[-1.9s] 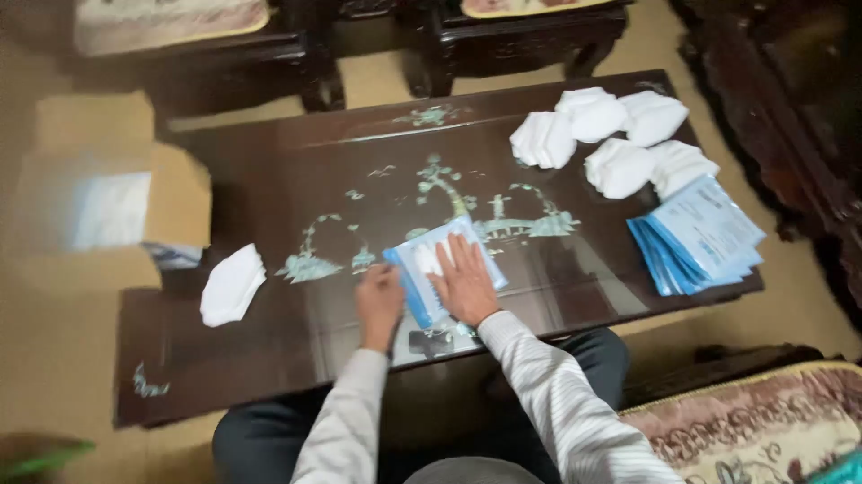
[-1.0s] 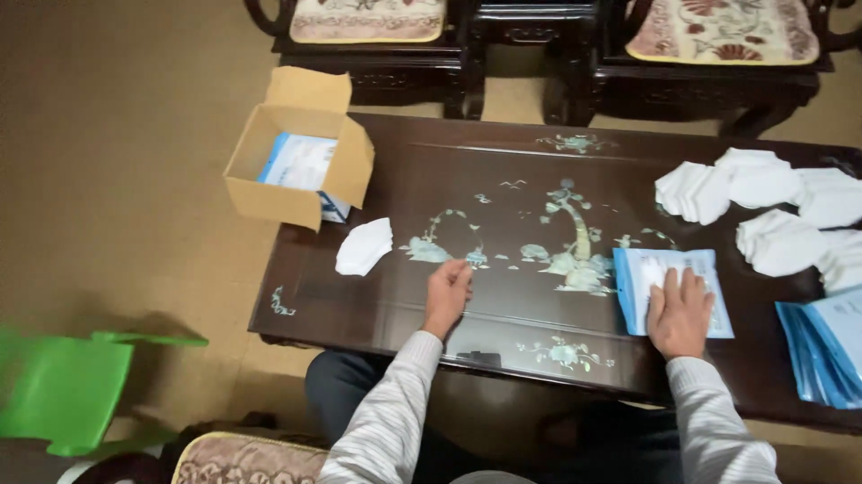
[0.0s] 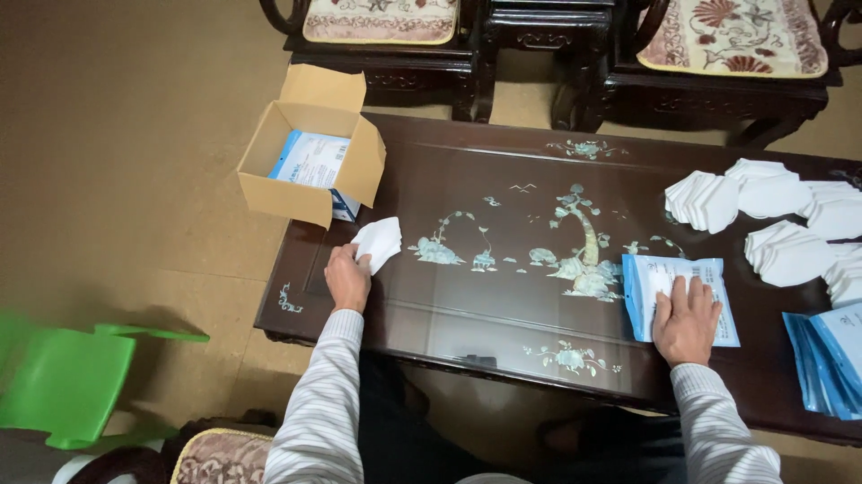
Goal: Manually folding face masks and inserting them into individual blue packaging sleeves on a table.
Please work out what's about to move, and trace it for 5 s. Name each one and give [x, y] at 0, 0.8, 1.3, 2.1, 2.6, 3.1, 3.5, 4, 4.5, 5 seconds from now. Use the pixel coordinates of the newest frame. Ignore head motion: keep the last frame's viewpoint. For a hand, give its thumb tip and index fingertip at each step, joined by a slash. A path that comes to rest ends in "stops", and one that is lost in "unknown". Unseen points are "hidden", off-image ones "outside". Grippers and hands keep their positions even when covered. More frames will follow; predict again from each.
blue packaging sleeve: [679, 300] [679, 300] [679, 300] [679, 300] [679, 300] [679, 300] [678, 298] [612, 293] [555, 292] [555, 292]
white face mask: [376, 243] [522, 271] [523, 268] [524, 266] [520, 298] [519, 286] [520, 286] [543, 302] [509, 290] hidden
left hand: [365, 258]/[359, 248] [513, 265]/[511, 271] [524, 273]/[518, 276] [523, 282]/[520, 282] [509, 281]/[515, 277] [522, 277]/[512, 276] [521, 279]/[516, 277] [545, 294]/[536, 289] [511, 286]/[508, 285] [557, 280]/[518, 277]
right hand: [664, 297]/[679, 278] [533, 281]/[532, 280] [531, 279]/[532, 282] [531, 283]/[529, 284] [533, 292]/[536, 281] [582, 277]/[588, 271] [627, 299]/[649, 286] [595, 296]/[598, 296] [533, 296]/[546, 288] [550, 292]/[567, 265]

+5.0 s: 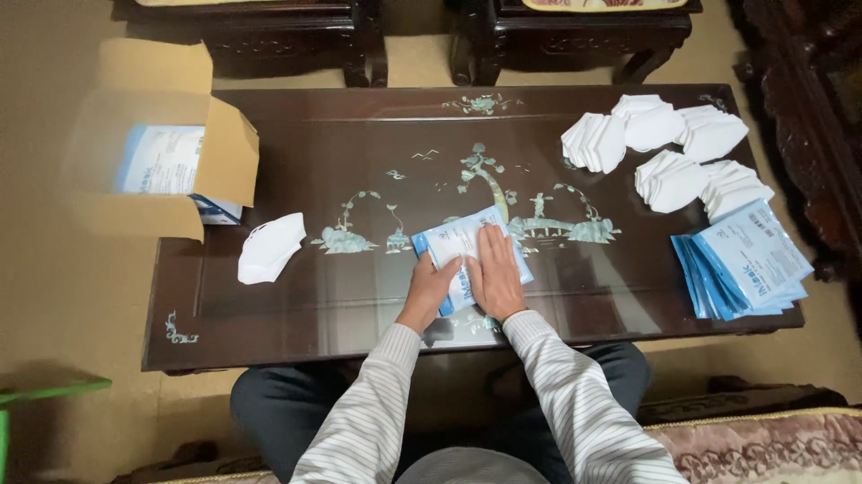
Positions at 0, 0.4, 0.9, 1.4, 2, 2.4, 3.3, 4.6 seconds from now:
blue packaging sleeve: [471, 259] [471, 257] [473, 258] [486, 257] [581, 243] stops
white face mask: [271, 247] [271, 247] [271, 247] [271, 247] [271, 247] [273, 243] [277, 242] [430, 239]
left hand: [469, 249]/[433, 251] [462, 258]/[452, 259] [458, 254]/[446, 253] [411, 259]/[403, 257] [406, 259]/[406, 253] [264, 256]/[239, 244] [267, 257]/[245, 244] [428, 254]/[427, 257]
right hand: [467, 260]/[480, 229] [468, 259]/[475, 229] [464, 262]/[469, 234] [471, 259]/[483, 231] [570, 241]/[583, 221] [568, 243]/[580, 222] [568, 241]/[580, 220] [444, 252]/[446, 259]

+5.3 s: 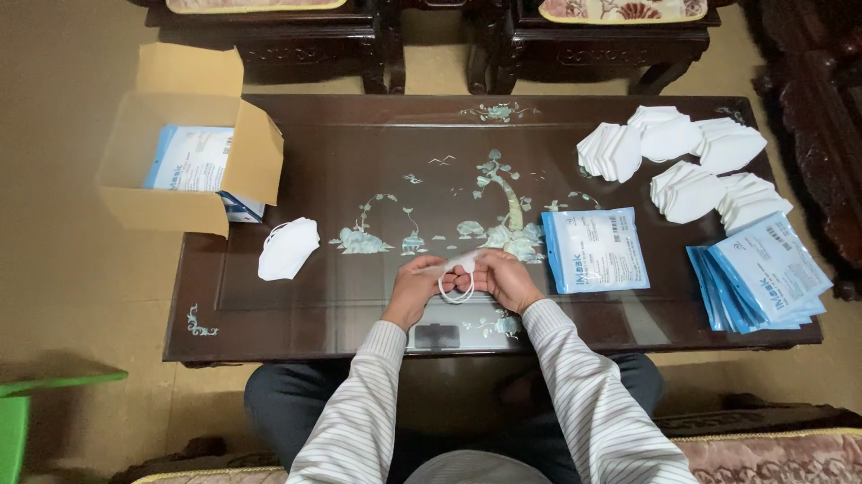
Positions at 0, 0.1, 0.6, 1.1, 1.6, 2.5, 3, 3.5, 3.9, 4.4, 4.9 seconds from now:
blue packaging sleeve: [595, 250] [595, 250] [595, 250] [597, 250] [538, 253] [488, 262] [486, 260] [486, 259] [487, 264] [583, 251] [600, 250]
white face mask: [453, 265] [454, 275] [448, 261] [450, 263] [469, 271] hidden hidden hidden hidden hidden hidden
left hand: [445, 268]/[447, 263] [445, 270]/[448, 263] [447, 256]/[440, 253] [449, 257]/[442, 254] [465, 262]/[462, 261] [474, 248]/[454, 253] [484, 256]/[473, 260] [476, 254]/[465, 255] [450, 260]/[448, 264] [429, 261]/[421, 258] [414, 252]/[415, 253]
right hand: [469, 257]/[463, 258] [473, 250]/[463, 254] [477, 251]/[481, 247] [553, 255]/[571, 243] [519, 259]/[523, 256] [484, 261]/[498, 232] [483, 263]/[492, 232] [481, 265]/[487, 236] [475, 266]/[484, 238] [568, 251]/[582, 228] [588, 248]/[601, 225]

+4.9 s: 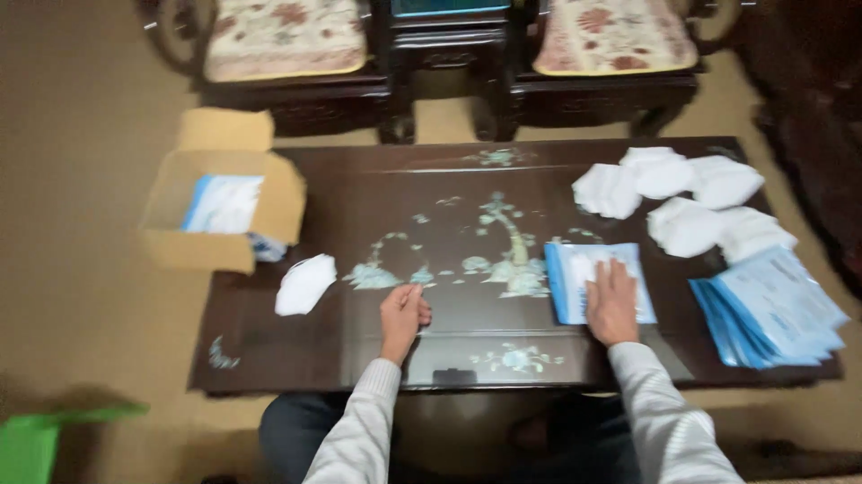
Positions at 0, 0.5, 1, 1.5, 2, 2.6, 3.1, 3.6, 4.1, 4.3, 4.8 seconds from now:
blue packaging sleeve: [599, 284] [595, 281] [595, 281] [595, 281] [595, 281] [595, 281] [595, 281] [595, 281] [598, 280] [575, 282] [495, 292]
white face mask: [306, 285] [304, 281] [306, 280] [326, 268] [457, 283] [456, 276] [459, 309] [456, 297] [458, 300] [467, 304] [456, 302]
left hand: [419, 286]/[421, 288] [302, 301]/[278, 290] [303, 300]/[277, 287] [316, 281]/[310, 278] [444, 282]/[442, 285] [454, 295]/[453, 295] [448, 291]/[452, 290] [456, 287]/[448, 287] [458, 290]/[453, 290] [463, 294]/[461, 293] [452, 296]/[451, 299]
right hand: [589, 282]/[600, 259] [587, 282]/[596, 264] [586, 282]/[595, 263] [580, 281]/[612, 258] [469, 291]/[468, 292] [466, 292]/[464, 294] [472, 303]/[472, 289] [517, 281]/[521, 268] [563, 287]/[571, 285] [561, 288]/[565, 288] [476, 303]/[479, 303]

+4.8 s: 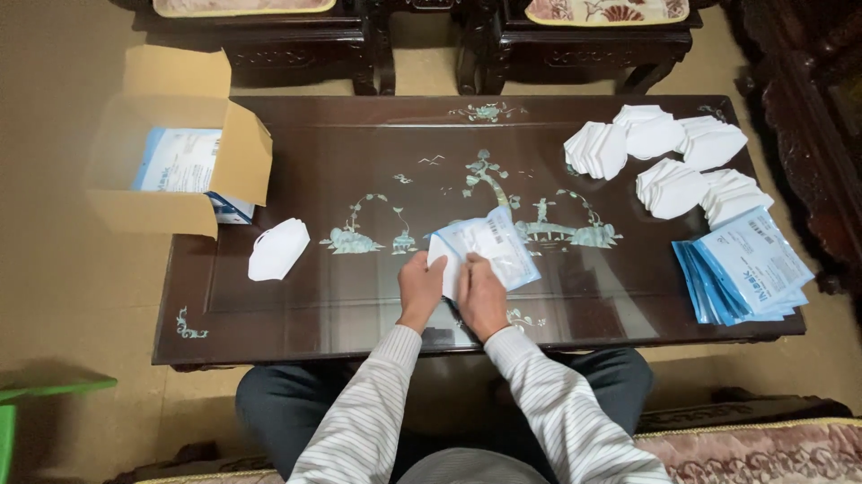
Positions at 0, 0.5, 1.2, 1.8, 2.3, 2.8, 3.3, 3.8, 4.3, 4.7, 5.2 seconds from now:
blue packaging sleeve: [485, 254] [470, 260] [473, 255] [472, 257] [499, 243] [573, 255] stops
white face mask: [279, 250] [279, 250] [279, 250] [279, 250] [279, 250] [279, 250] [279, 250] [286, 248] [408, 258] [446, 242] [448, 248]
left hand: [440, 259]/[438, 262] [443, 231]/[443, 244] [471, 249]/[460, 247] [468, 254]/[451, 252] unknown
right hand: [465, 265]/[468, 266] [470, 264]/[483, 235] [468, 264]/[476, 234] [471, 262]/[472, 233] [489, 265]/[504, 234] [569, 258]/[585, 237] [573, 258]/[584, 240] [570, 255]/[582, 236] [509, 242]/[516, 232] [459, 251]/[459, 257] [457, 258]/[458, 257]

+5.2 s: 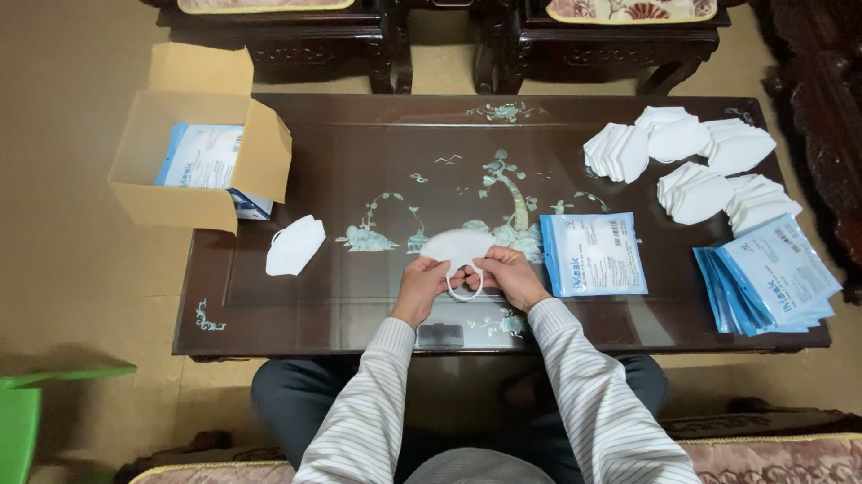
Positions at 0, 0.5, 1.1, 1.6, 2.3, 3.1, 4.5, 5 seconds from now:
blue packaging sleeve: [593, 254] [593, 254] [593, 254] [594, 256] [514, 257] [484, 263] [486, 262] [502, 246]
white face mask: [458, 249] [463, 274] [454, 265] [454, 268] [470, 272] hidden hidden hidden
left hand: [450, 261]/[450, 258] [450, 270]/[453, 263] [452, 255]/[445, 255] [451, 259]/[446, 256] [462, 266]/[458, 265] [472, 245]/[462, 249] [481, 251]/[471, 254] unknown
right hand: [467, 259]/[468, 258] [478, 256]/[472, 255] [517, 246]/[524, 238] [560, 259]/[571, 253] [496, 270]/[502, 268] [481, 269]/[493, 237] [478, 271]/[485, 239] [484, 267]/[489, 243]

